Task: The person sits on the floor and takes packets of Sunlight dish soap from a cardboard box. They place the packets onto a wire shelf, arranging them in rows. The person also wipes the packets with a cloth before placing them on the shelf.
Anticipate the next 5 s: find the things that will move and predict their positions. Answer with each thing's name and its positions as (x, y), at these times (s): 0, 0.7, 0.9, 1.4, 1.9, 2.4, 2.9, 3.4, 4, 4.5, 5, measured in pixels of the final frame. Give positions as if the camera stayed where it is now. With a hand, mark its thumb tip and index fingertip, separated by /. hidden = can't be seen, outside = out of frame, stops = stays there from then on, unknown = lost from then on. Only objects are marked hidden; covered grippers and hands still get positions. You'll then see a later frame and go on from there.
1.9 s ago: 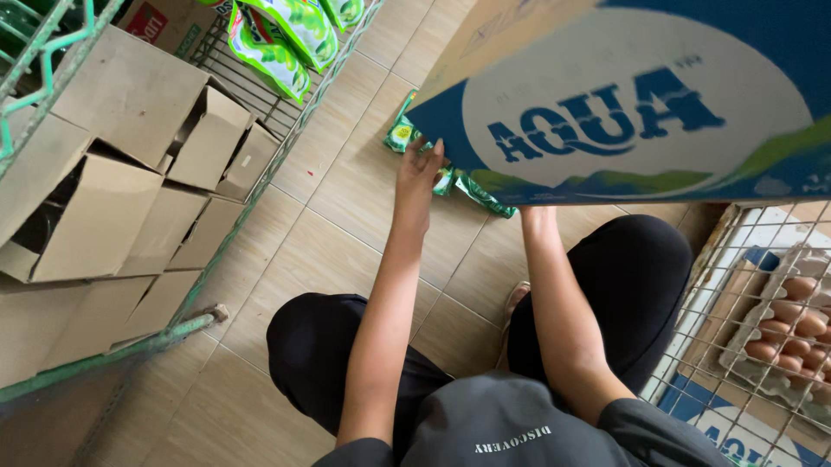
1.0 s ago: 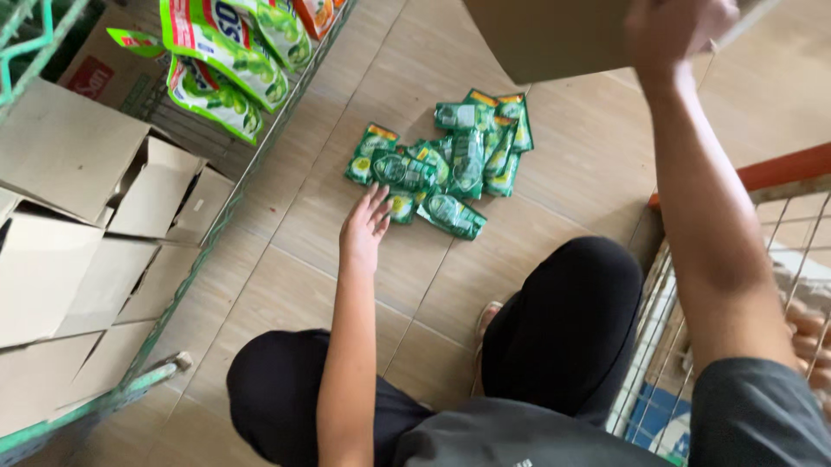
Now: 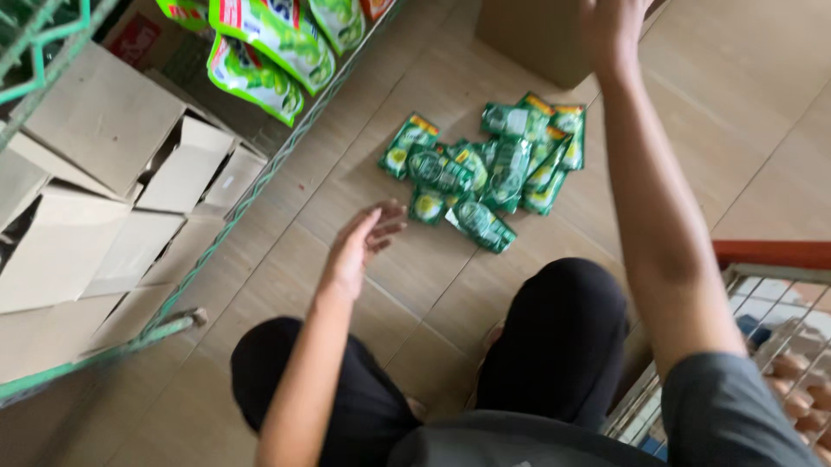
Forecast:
AQUA cardboard box: (552, 32) (529, 69) stops
orange and white checked cloth: hidden hidden hidden hidden outside outside outside (350, 168) (384, 241) (370, 258) (321, 248)
green Sunlight soap packet: (439, 170) (457, 158) (387, 159) (280, 270) (137, 210) outside outside (265, 50) (303, 260) (285, 271) (281, 287)
left hand: (372, 217)/(389, 209) (343, 198)/(354, 190) (330, 197)/(340, 184) (287, 223)/(289, 207) (207, 181)/(192, 149) outside outside (313, 73)/(296, 60) (332, 260)/(321, 246) (297, 268)/(302, 246) (282, 267)/(339, 246)
right hand: (575, 13)/outside (469, 164)/(470, 155) (434, 166)/(429, 159) (348, 229)/(344, 220) (278, 143)/(290, 131) outside outside (397, 130)/(436, 56) (422, 213)/(426, 193) (397, 236)/(391, 213) (307, 291)/(297, 245)

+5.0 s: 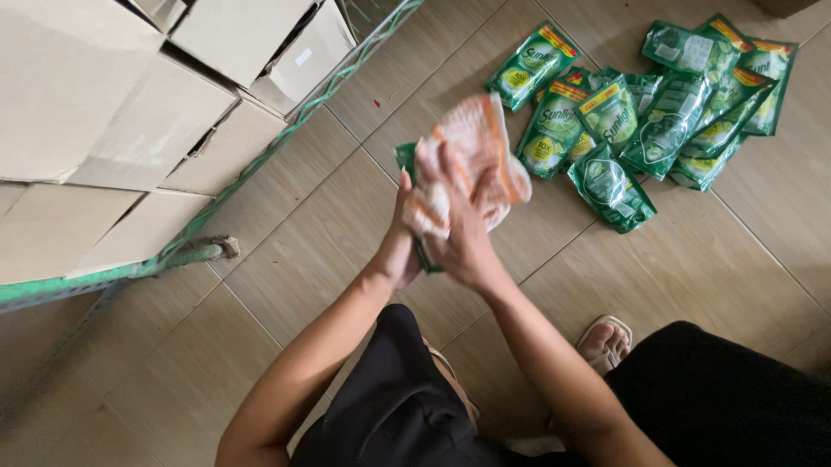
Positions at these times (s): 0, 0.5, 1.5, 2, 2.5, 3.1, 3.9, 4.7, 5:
orange and white checked cloth: (470, 166) (460, 229) (533, 198) (563, 223) (548, 209) (673, 125) (607, 313) stops
green Sunlight soap packet: (415, 201) (342, 162) (397, 182) (445, 127) (460, 139) (428, 135) (49, 319) outside outside
left hand: (400, 181)/(452, 173) (277, 147)/(340, 109) (373, 137)/(396, 140) (428, 121)/(427, 125) (453, 150)/(448, 134) (408, 125)/(416, 142) outside/(31, 219) outside outside
right hand: (417, 215)/(423, 158) (456, 237)/(462, 194) (555, 195)/(554, 174) (581, 224)/(583, 198) (565, 212)/(579, 175) (639, 108)/(659, 69) (147, 232)/(234, 219) outside outside

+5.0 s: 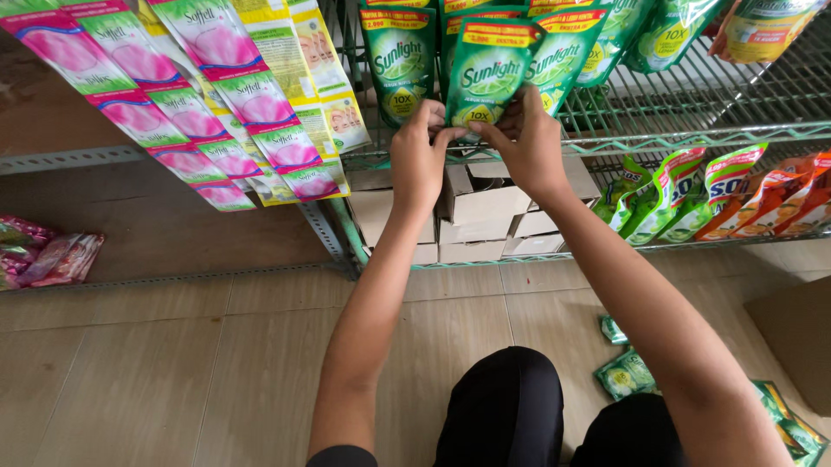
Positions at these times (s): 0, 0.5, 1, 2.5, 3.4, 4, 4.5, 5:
orange and white checked cloth: (736, 414) (736, 414) (736, 414) (736, 414) (724, 392) outside outside outside
green Sunlight soap packet: (488, 75) (483, 81) (480, 49) (482, 70) hidden hidden hidden hidden
green Sunlight soap packet: (766, 390) (766, 390) (766, 390) (766, 390) (766, 390) (766, 390) (743, 400) outside
left hand: (456, 128)/(441, 115) (454, 111)/(438, 90) (440, 86)/(445, 78) (527, 144)/(520, 123) (721, 348)/(721, 346) (763, 368)/(768, 371) (736, 370)/(742, 372) (743, 444)/(791, 424)
right hand: (475, 125)/(507, 109) (461, 139)/(503, 112) (462, 118)/(479, 91) (671, 214)/(677, 205) (681, 419)/(701, 406) outside (661, 404)/(717, 426) (811, 449)/(813, 445)

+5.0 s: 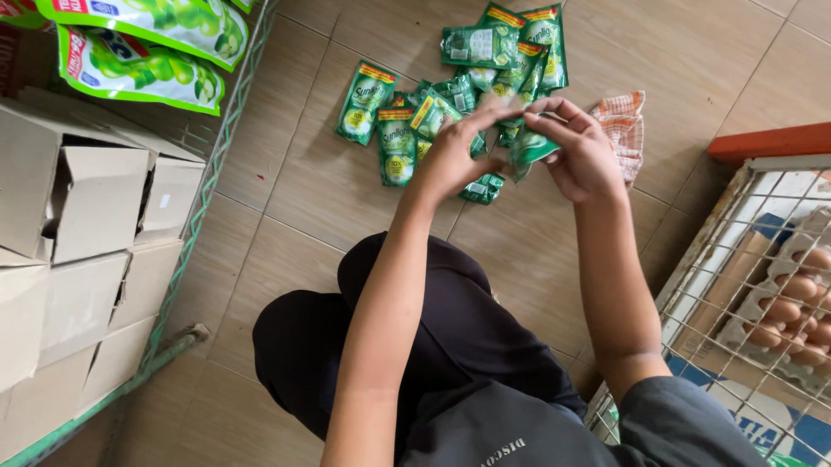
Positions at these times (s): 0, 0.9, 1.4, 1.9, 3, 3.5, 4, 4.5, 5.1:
green Sunlight soap packet: (530, 145) (423, 57) (390, 66) (409, 101) (538, 58) (611, 79) (583, 80) (549, 98) (469, 104)
green Sunlight soap packet: (482, 188) (482, 188) (519, 144) (496, 116) (522, 87) (557, 92) (555, 105) (570, 106) (533, 109)
left hand: (503, 174)/(512, 115) (432, 68)/(437, 66) (419, 69)/(420, 67) (467, 106)/(469, 107) (478, 81)/(480, 76) (545, 123)/(545, 107) (519, 100)/(538, 103) (548, 117)/(554, 106) (496, 107)/(497, 121)
right hand: (541, 116)/(541, 106) (476, 154)/(491, 126) (528, 153)/(520, 143) (518, 132)/(531, 100) (572, 135)/(573, 106) (584, 128)/(590, 106) (567, 139)/(573, 126) (578, 134)/(583, 120) (527, 144)/(535, 128)

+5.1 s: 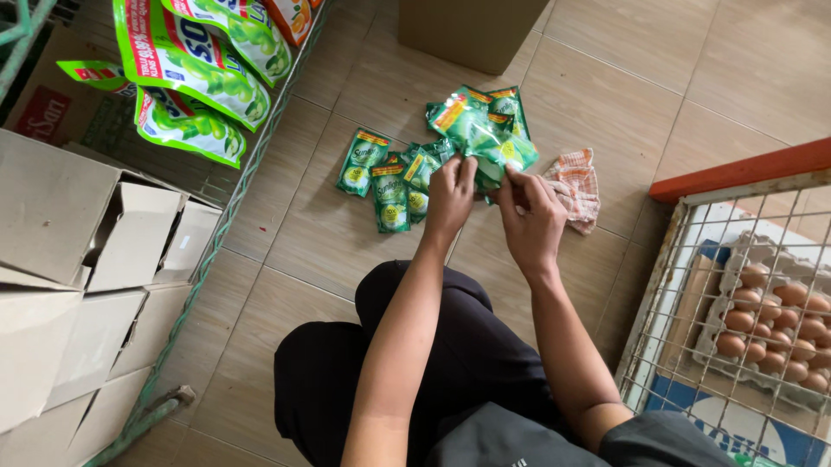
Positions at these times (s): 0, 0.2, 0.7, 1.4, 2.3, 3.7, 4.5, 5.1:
green Sunlight soap packet: (461, 125) (451, 116) (405, 131) outside outside outside outside outside
green Sunlight soap packet: (504, 156) (501, 145) (457, 171) outside outside outside outside hidden
left hand: (473, 156)/(475, 169) (468, 151)/(471, 163) (414, 150)/(434, 139) (80, 390)/(74, 350) outside outside outside outside
right hand: (503, 181)/(508, 168) (507, 172)/(511, 167) (485, 210)/(481, 199) (99, 324)/(96, 295) outside outside outside outside

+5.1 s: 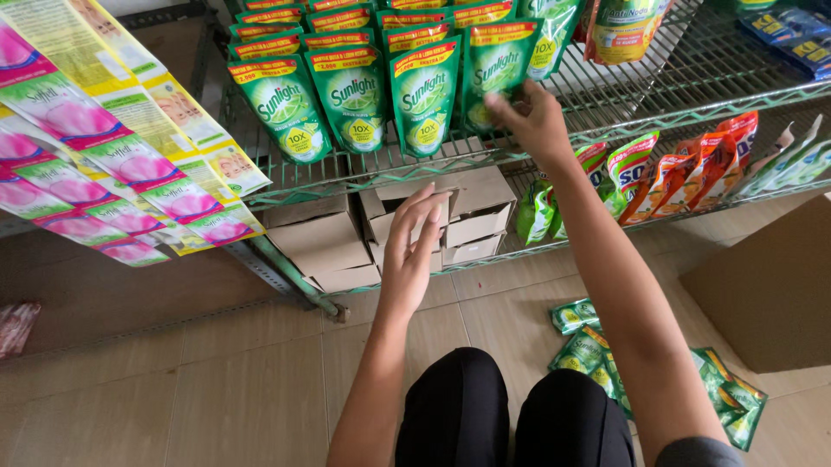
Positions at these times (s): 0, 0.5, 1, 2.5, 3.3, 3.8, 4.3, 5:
green Sunlight soap packet: hidden hidden hidden (634, 378) (665, 326) (642, 334) (662, 334) (664, 343)
green Sunlight soap packet: hidden hidden hidden (711, 423) (711, 423) (727, 416) (727, 348) hidden
left hand: (434, 217)/(444, 199) (439, 226)/(454, 216) (455, 234)/(470, 225) (653, 347)/(656, 346) (661, 327)/(656, 337) (636, 326)/(639, 331) (640, 328)/(648, 336) (655, 339)/(656, 352)
right hand: (488, 99)/(501, 99) (477, 113)/(511, 93) (474, 101)/(503, 90) (613, 410)/(654, 401) (713, 405)/(738, 423) (725, 428)/(730, 425) (700, 370)/(699, 362) (684, 382)/(688, 379)

